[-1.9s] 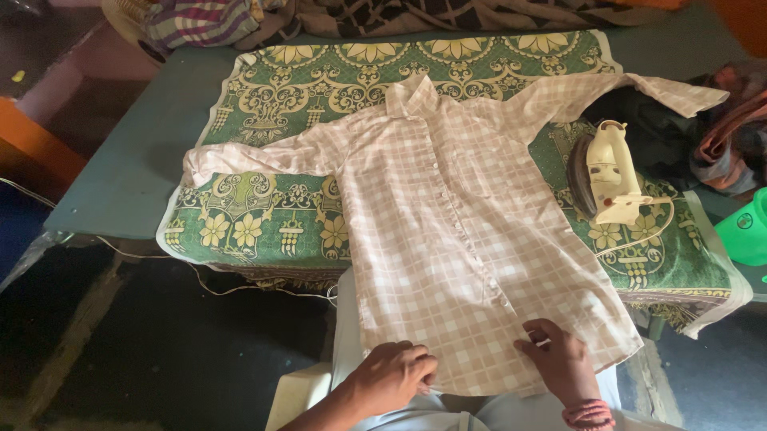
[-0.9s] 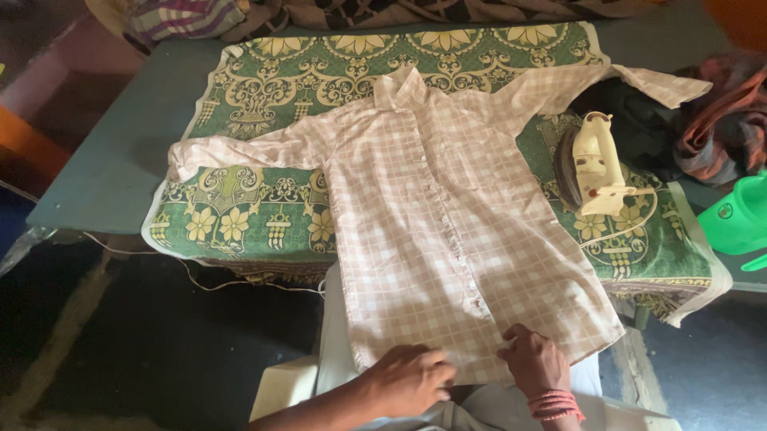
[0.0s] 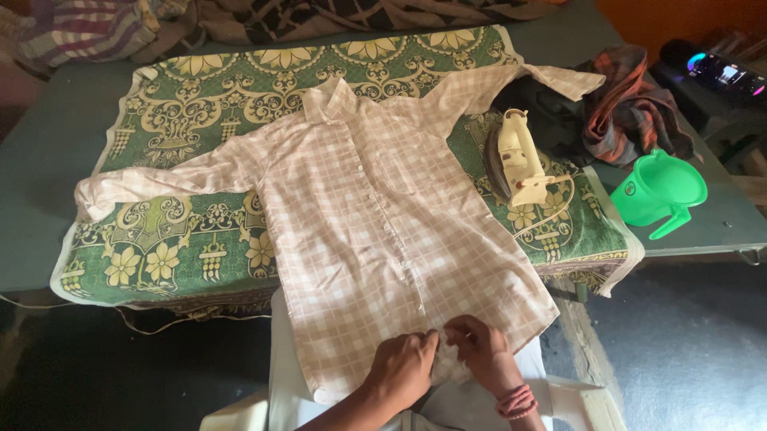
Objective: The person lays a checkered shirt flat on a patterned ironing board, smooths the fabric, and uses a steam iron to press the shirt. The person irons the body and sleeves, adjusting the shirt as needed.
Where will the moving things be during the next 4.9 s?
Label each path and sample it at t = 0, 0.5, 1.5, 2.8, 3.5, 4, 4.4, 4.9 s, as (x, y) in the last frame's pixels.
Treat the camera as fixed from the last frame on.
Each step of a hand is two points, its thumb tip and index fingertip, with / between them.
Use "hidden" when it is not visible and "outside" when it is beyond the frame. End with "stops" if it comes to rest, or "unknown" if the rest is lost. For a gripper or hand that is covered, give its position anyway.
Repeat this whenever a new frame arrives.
pink and white checkered shirt: (388, 230) (382, 226) (381, 222) (377, 219) (381, 221) (379, 224) stops
left hand: (423, 357)/(428, 346) (421, 360)/(422, 352) (420, 361)/(420, 356) (438, 376)/(441, 352) (387, 393)/(389, 387) (347, 378)/(347, 374) (325, 390)/(327, 378) (307, 399)/(314, 382)
right hand: (449, 334)/(450, 326) (426, 294)/(426, 290) (422, 299)/(420, 296) (457, 344)/(455, 325) (445, 356)/(451, 339) stops

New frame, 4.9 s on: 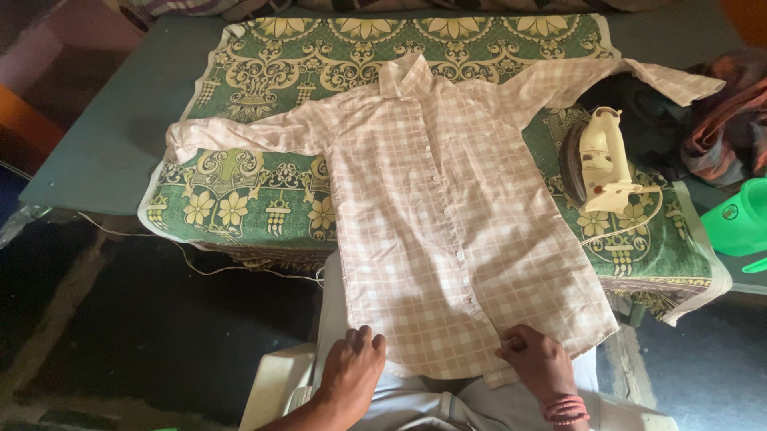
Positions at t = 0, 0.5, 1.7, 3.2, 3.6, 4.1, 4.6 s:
left hand: (359, 368)/(368, 353) (346, 359)/(354, 348) (346, 347)/(348, 344) (351, 334)/(356, 303) (338, 331)/(354, 307) (352, 336)/(351, 313) (374, 355)/(379, 337)

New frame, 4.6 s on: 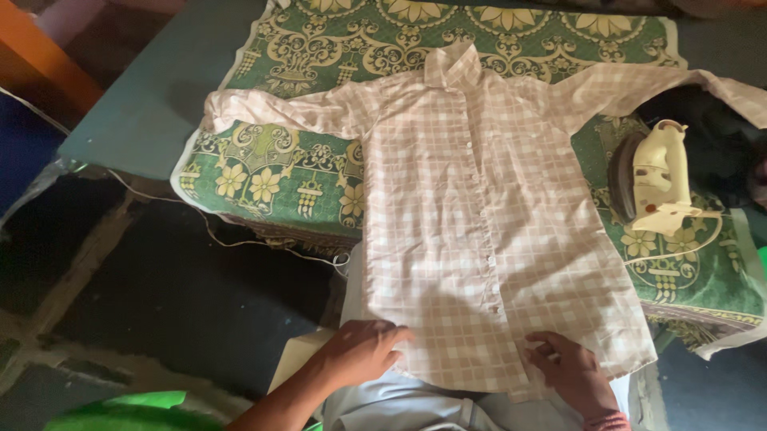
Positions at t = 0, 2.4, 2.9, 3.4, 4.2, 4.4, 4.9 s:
pink and white checkered shirt: (482, 213) (468, 182) stops
cream electric iron: (654, 178) hidden (650, 189) (648, 190) (597, 156) (500, 163) (454, 174)
left hand: (398, 354)/(404, 336) (387, 274)/(385, 271) (342, 150)/(331, 135) (341, 144)/(331, 127) (342, 141)/(327, 124) (355, 146)/(348, 126) (359, 152)/(357, 134)

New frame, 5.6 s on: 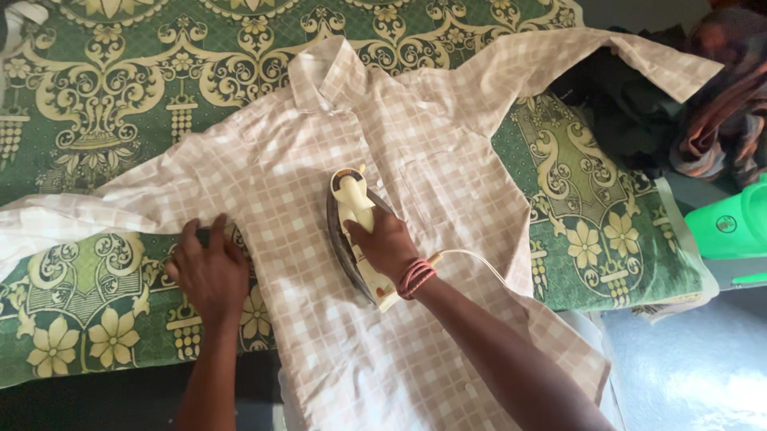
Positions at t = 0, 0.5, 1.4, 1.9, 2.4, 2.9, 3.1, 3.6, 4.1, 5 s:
cream electric iron: (364, 239) (371, 236) (370, 220) (350, 161) (351, 153) (333, 129) (333, 154) (311, 128) (304, 162) (316, 236)
left hand: (225, 241)/(221, 217) (227, 241)/(223, 216) (220, 237)/(204, 215) (219, 234)/(203, 214) (197, 126)/(167, 111) (175, 121)/(158, 122) (172, 117)/(156, 119) (171, 116)/(157, 119) (170, 114)/(155, 117) (186, 214)/(180, 201)
right hand: (347, 223)/(363, 223) (540, 281)/(530, 274) (348, 194)/(368, 191) (325, 128)/(346, 128) (325, 116)/(347, 118) (306, 96)/(325, 93) (306, 126)/(319, 115) (283, 97)/(301, 91) (272, 132)/(290, 125) (288, 217)/(300, 205)

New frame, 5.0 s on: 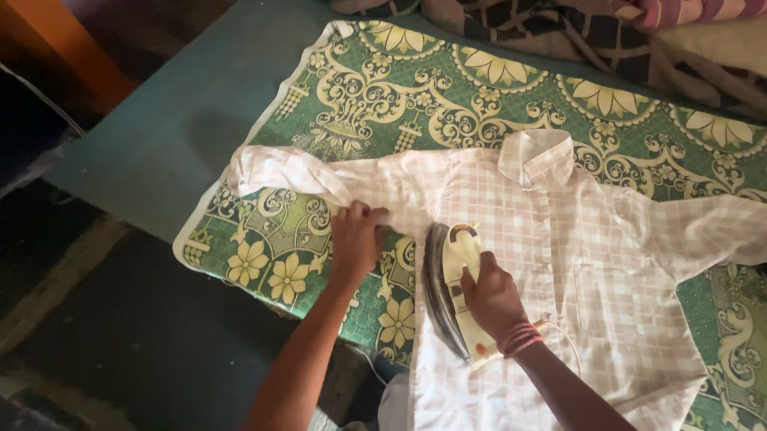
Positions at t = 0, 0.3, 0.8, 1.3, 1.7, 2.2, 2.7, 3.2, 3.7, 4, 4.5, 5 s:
cream electric iron: (463, 295) (457, 312) (452, 324) (450, 325) (452, 321) (496, 259) (507, 276) (495, 277) (503, 238) (498, 264) (493, 326) (485, 288)
left hand: (385, 227)/(387, 216) (364, 219)/(366, 212) stops
right hand: (464, 270)/(477, 266) (458, 290)/(468, 281) (458, 306)/(465, 295) (453, 305)/(461, 295) (454, 299)/(469, 297) (496, 227)/(515, 232) (506, 248)/(524, 248) (496, 248)/(513, 252) (501, 211)/(517, 212) (495, 237)/(508, 242) (495, 300)/(510, 303) (485, 263)/(500, 267)

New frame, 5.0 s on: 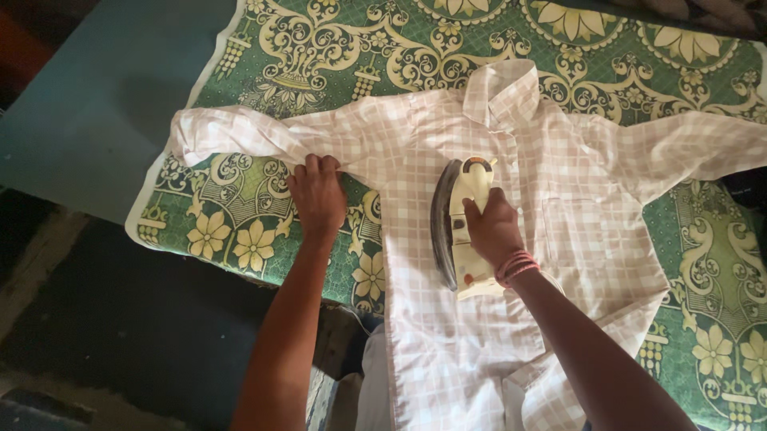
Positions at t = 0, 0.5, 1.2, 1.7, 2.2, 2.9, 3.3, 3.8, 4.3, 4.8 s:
cream electric iron: (469, 227) (440, 267) (417, 271) (418, 285) (418, 232) (464, 199) (463, 158) (440, 167) (445, 161) (470, 255)
right hand: (466, 202)/(482, 204) (434, 245)/(450, 248) (413, 257)/(428, 249) (415, 270)/(426, 257) (412, 206)/(429, 203) (462, 169)/(478, 168) (461, 130)/(477, 127) (435, 136)/(449, 132) (444, 133)/(459, 127) (472, 229)/(486, 228)

